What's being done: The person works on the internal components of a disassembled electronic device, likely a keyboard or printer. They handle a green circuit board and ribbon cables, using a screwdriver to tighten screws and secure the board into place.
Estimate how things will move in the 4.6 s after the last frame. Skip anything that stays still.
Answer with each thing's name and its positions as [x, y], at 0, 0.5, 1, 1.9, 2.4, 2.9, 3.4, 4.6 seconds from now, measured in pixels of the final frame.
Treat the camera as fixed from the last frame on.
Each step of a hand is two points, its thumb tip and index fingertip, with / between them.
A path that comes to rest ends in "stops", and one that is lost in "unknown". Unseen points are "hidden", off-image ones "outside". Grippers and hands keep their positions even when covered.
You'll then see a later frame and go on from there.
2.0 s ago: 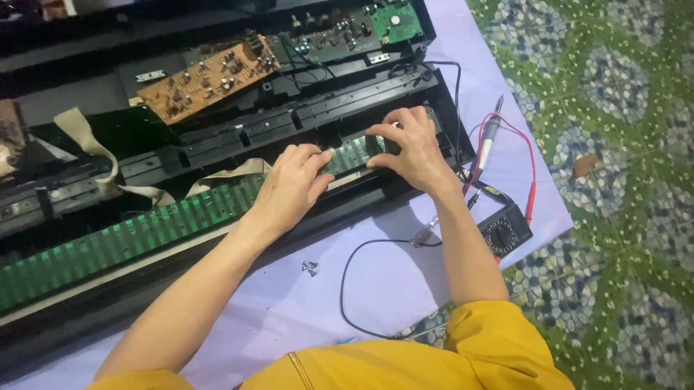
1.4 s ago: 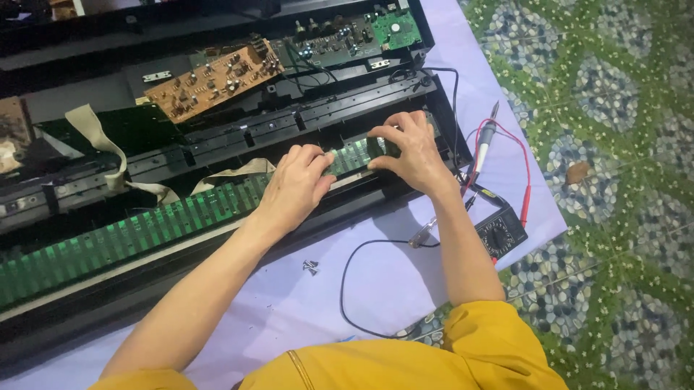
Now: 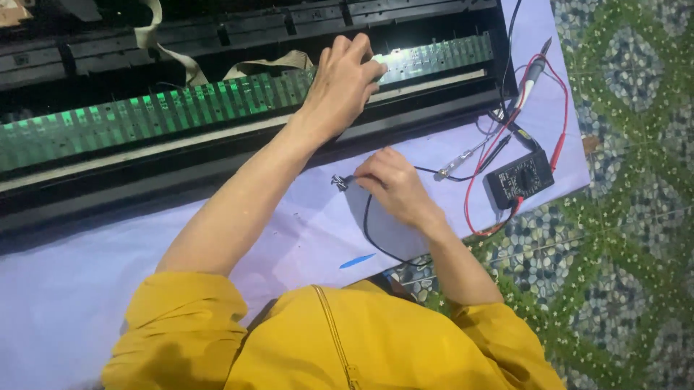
small dark screw: hidden hidden [342, 186] [402, 123] [405, 62] [404, 62] [398, 64] [405, 69]
right hand: [356, 178]/[359, 177] [347, 191]/[353, 186] [341, 185]/[350, 187] [406, 125]/[404, 119] [411, 61]/[410, 60] [407, 64]/[407, 63] [401, 62]/[408, 67] [405, 66]/[409, 52]

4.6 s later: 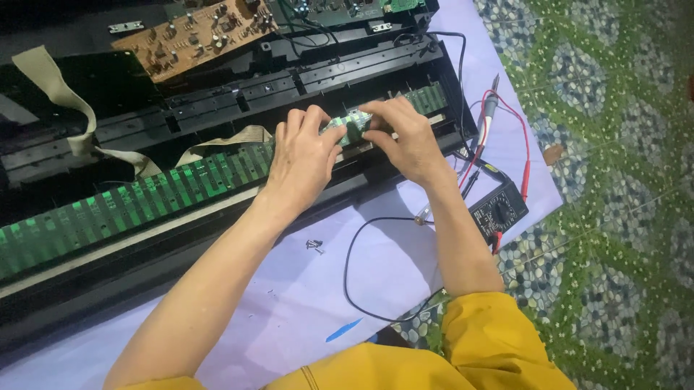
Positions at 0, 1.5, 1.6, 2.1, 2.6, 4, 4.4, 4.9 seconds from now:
clear-handled screwdriver: [424, 211] [424, 211] [424, 211] [432, 214] [470, 93] [403, 86] [401, 94] [394, 101]
right hand: [361, 130]/[363, 118] [357, 126]/[370, 123] [380, 124]/[394, 110] [442, 206]/[429, 197] [462, 91]/[483, 53] [414, 70]/[407, 50] [409, 85]/[401, 74] [390, 78]/[381, 77]

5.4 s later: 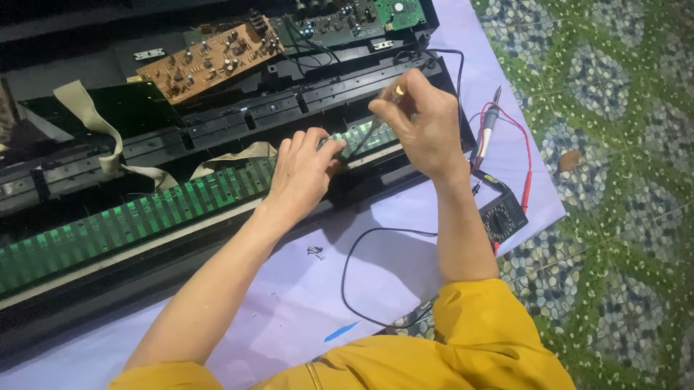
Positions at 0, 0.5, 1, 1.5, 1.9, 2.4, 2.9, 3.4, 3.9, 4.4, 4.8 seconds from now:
clear-handled screwdriver: [377, 122] [382, 119] [377, 124] [379, 121] [374, 128] [377, 128] [428, 156] [478, 244] [476, 229] [458, 214] [410, 204]
left hand: [332, 160]/[339, 143] [332, 162]/[339, 144] [330, 161]/[339, 145] [333, 163]/[338, 144] [328, 162]/[340, 144] [331, 161]/[338, 143] [338, 162]/[352, 148] [306, 171]/[309, 146] [293, 258]/[305, 256] [312, 245]/[313, 249] [312, 247]/[312, 248]
right hand: [373, 99]/[387, 96] [387, 93]/[392, 97] [386, 107]/[383, 104] [389, 109]/[372, 80] [382, 114]/[375, 110] [380, 107]/[380, 101] [447, 103]/[456, 87] [557, 184]/[534, 159] [540, 165]/[525, 148] [508, 142]/[500, 134] [468, 120]/[475, 109]

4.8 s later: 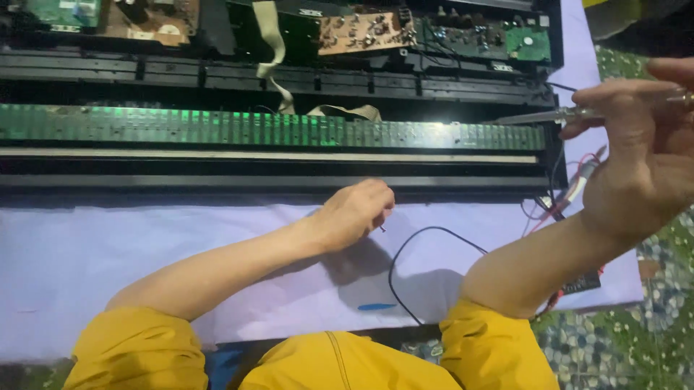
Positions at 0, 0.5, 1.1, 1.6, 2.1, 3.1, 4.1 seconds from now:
clear-handled screwdriver: [573, 114] [529, 104] [475, 99] [470, 99] [471, 100] [467, 100] [253, 96]
small dark screw: [382, 227] [263, 111] [217, 117] [247, 137] [244, 139] [258, 139] [257, 127]
left hand: [385, 209]/[386, 209] [257, 111]/[263, 107] [211, 117]/[216, 116] [241, 136]/[245, 136] [230, 135]/[244, 138] [240, 134]/[254, 140] [255, 138]/[250, 118]
right hand: [632, 83]/[646, 70] [569, 75]/[580, 56] [492, 72]/[496, 59] [483, 75]/[492, 56] [486, 73]/[493, 57] [486, 72]/[489, 57] [260, 74]/[251, 56]

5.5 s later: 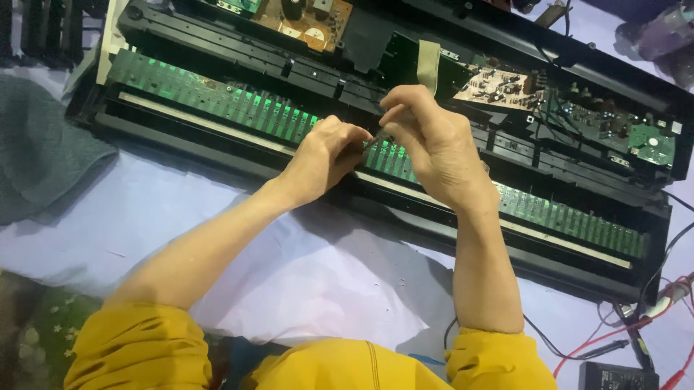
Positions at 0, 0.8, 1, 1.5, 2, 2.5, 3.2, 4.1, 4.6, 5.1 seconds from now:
clear-handled screwdriver: [383, 133] [381, 131] [381, 131] [381, 131] [374, 126] [368, 128] [370, 130] [362, 129] [514, 148] outside
left hand: [360, 160]/[364, 145] [362, 161]/[365, 146] [361, 163]/[363, 145] [357, 162]/[366, 140] [358, 154]/[368, 138] [351, 161]/[366, 138] [350, 153]/[366, 136] [351, 156]/[353, 149] [363, 151]/[364, 153] [435, 274]/[459, 278]
right hand: [389, 125]/[382, 104] [383, 130]/[375, 100] [384, 124]/[375, 91] [387, 116]/[380, 87] [380, 109]/[367, 79] [366, 113]/[371, 96] [373, 111]/[373, 95] [362, 119]/[356, 98] [567, 129]/[603, 118] outside

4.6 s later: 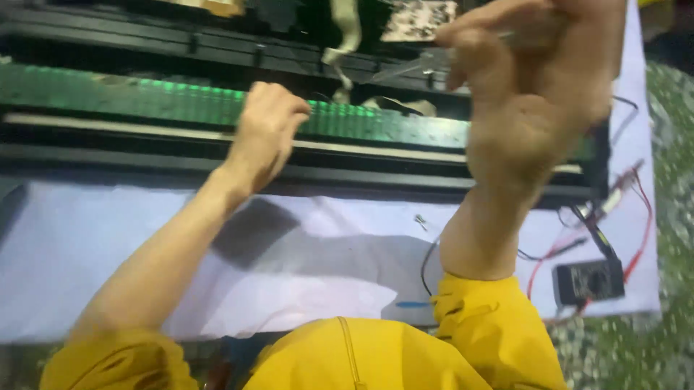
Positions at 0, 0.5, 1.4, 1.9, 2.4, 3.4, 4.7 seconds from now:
clear-handled screwdriver: [439, 61] outside outside [689, 167] [581, 118] [412, 124] [412, 124]
small dark screw: hidden hidden [420, 226] [382, 194] [329, 152] [260, 99] [258, 85]
left hand: [304, 113]/[306, 115] [408, 221]/[431, 218] [413, 230]/[421, 227] [427, 228]/[423, 227] [322, 151]/[330, 143] [255, 101]/[256, 98] [252, 82]/[256, 81]
right hand: [488, 24]/outside outside outside outside [668, 110]/[610, 96] [323, 134]/[332, 99] [326, 133]/[334, 99]

